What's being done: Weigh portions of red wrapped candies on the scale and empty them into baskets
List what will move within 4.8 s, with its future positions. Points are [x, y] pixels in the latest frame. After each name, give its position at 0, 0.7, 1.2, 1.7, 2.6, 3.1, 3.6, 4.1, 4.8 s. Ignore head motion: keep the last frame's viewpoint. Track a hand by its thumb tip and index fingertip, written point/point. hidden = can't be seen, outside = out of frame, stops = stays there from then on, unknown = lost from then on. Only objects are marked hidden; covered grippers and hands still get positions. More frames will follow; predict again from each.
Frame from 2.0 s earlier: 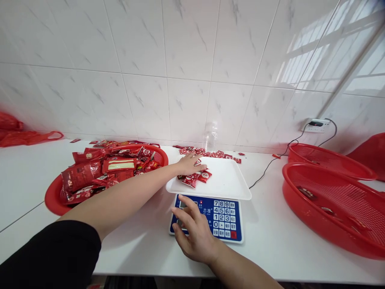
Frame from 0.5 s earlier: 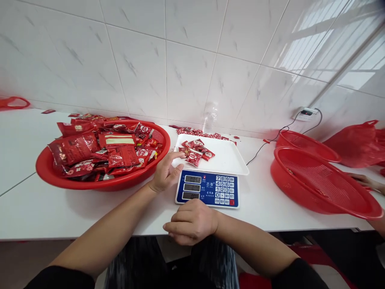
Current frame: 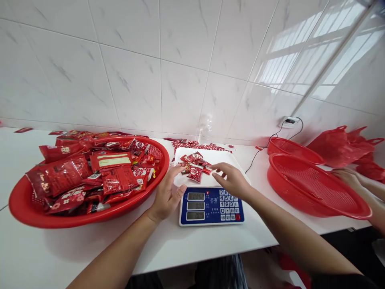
small orange-red candy: hidden hidden hidden hidden hidden hidden [144, 155] [184, 148] hidden
left hand: [184, 185]/[184, 168] [182, 183]/[182, 167] [182, 183]/[182, 169] [182, 183]/[182, 169] [181, 184]/[184, 177] [182, 190]/[186, 185] [185, 200]/[187, 198] [185, 192]/[188, 192] [184, 185]/[186, 181]
right hand: [213, 175]/[208, 170] [195, 182]/[190, 169] [208, 173]/[201, 164] [208, 173]/[203, 162] [208, 173]/[204, 161] [185, 164]/[179, 157] [150, 164]/[147, 165] [182, 151]/[183, 150] [234, 173]/[229, 169]

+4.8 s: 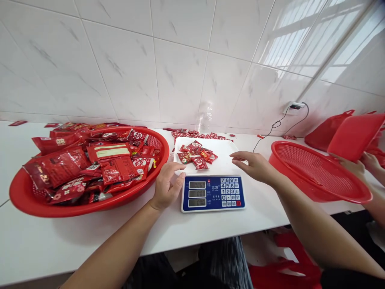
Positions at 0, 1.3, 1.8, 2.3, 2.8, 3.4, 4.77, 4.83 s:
bunch of red wrapped candies: [197, 155] [197, 155] [191, 151] [187, 152] [172, 186] [173, 179] [176, 171] [182, 164]
left hand: [183, 174]/[185, 170] [184, 167]/[197, 169] [172, 161]/[191, 162] [180, 166]/[196, 168] [176, 165]/[188, 168] [176, 165]/[180, 168] [187, 164]/[184, 163] [191, 157]/[187, 159]
right hand: [234, 161]/[229, 157] [197, 175]/[192, 173] [199, 157]/[199, 146] [200, 151]/[199, 151] [171, 190]/[173, 184] [172, 187]/[169, 155] [204, 141]/[203, 148] [208, 142]/[205, 150]

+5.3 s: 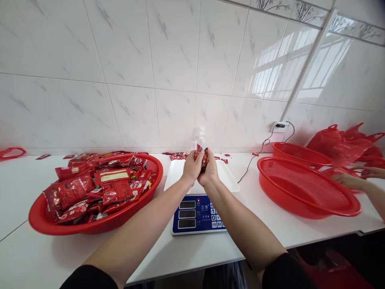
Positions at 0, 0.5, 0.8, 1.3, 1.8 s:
bunch of red wrapped candies: [202, 158] [203, 157] [201, 160] [200, 166] [211, 162]
left hand: [203, 151]/[204, 154] [200, 147]/[208, 151] [199, 153]/[197, 148] [199, 151]/[203, 151] [202, 142]/[207, 146]
right hand: [208, 150]/[201, 150] [205, 150]/[199, 152] [201, 152]/[197, 156] [202, 151]/[196, 152] [217, 153]/[209, 154]

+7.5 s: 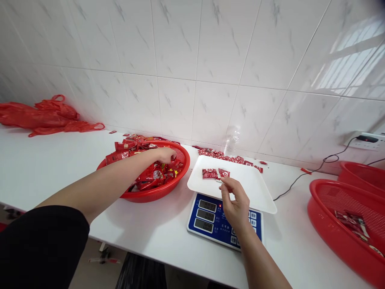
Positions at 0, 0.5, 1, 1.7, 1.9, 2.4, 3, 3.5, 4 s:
dark red candy packet with round label: hidden hidden hidden hidden hidden hidden hidden [185, 135] [224, 159]
left hand: [170, 166]/[175, 163] [170, 177]/[180, 163] [169, 161]/[172, 161] [175, 149]/[175, 149] [176, 149]/[174, 149] [177, 160]/[177, 156] [171, 162]/[175, 159] [180, 145]/[185, 141] [219, 173]/[224, 165]
right hand: [224, 188]/[221, 180] [223, 189]/[219, 182] [222, 190]/[218, 183] [222, 190]/[218, 184] [222, 190]/[217, 184] [221, 190]/[215, 184] [225, 190]/[220, 183] [228, 187]/[223, 182] [231, 182]/[227, 176]

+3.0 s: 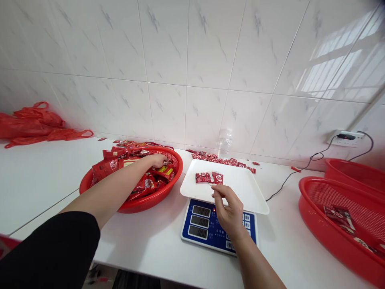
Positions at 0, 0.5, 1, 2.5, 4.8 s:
dark red candy packet with round label: hidden [176, 141] [214, 163] [204, 187] [202, 185]
small dark red candy: hidden hidden hidden [212, 176] [200, 168]
left hand: [164, 169]/[168, 165] [173, 151]/[177, 146] [212, 177]/[217, 169] [215, 185]/[214, 174] [164, 142]/[160, 143]
right hand: [217, 195]/[213, 188] [220, 192]/[216, 186] [224, 187]/[220, 181] [221, 187]/[216, 182] [216, 193]/[211, 187]

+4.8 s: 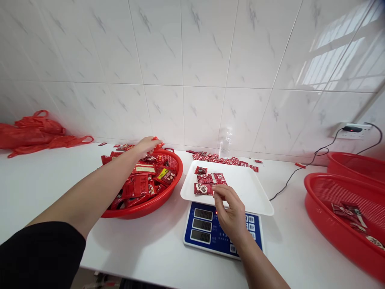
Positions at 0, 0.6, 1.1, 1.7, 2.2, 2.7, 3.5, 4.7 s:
orange-red wrapped candy: [158, 145] [196, 198] [217, 192] [217, 191] [217, 191] [217, 191] [217, 191] hidden
orange-red wrapped candy: hidden hidden [180, 204] [180, 201] [184, 201] [186, 199] [208, 168] [203, 168]
left hand: [163, 144]/[159, 146] [201, 196]/[202, 197] [183, 192]/[186, 189] [184, 190]/[188, 187] [186, 191]/[189, 185] [188, 194]/[187, 184] [183, 191]/[184, 183] unknown
right hand: [217, 196]/[211, 190] [202, 202]/[199, 191] [222, 186]/[221, 184] [207, 171]/[199, 173] [211, 182]/[205, 177] [189, 205]/[189, 199] [212, 169]/[209, 167] [185, 205]/[189, 203]

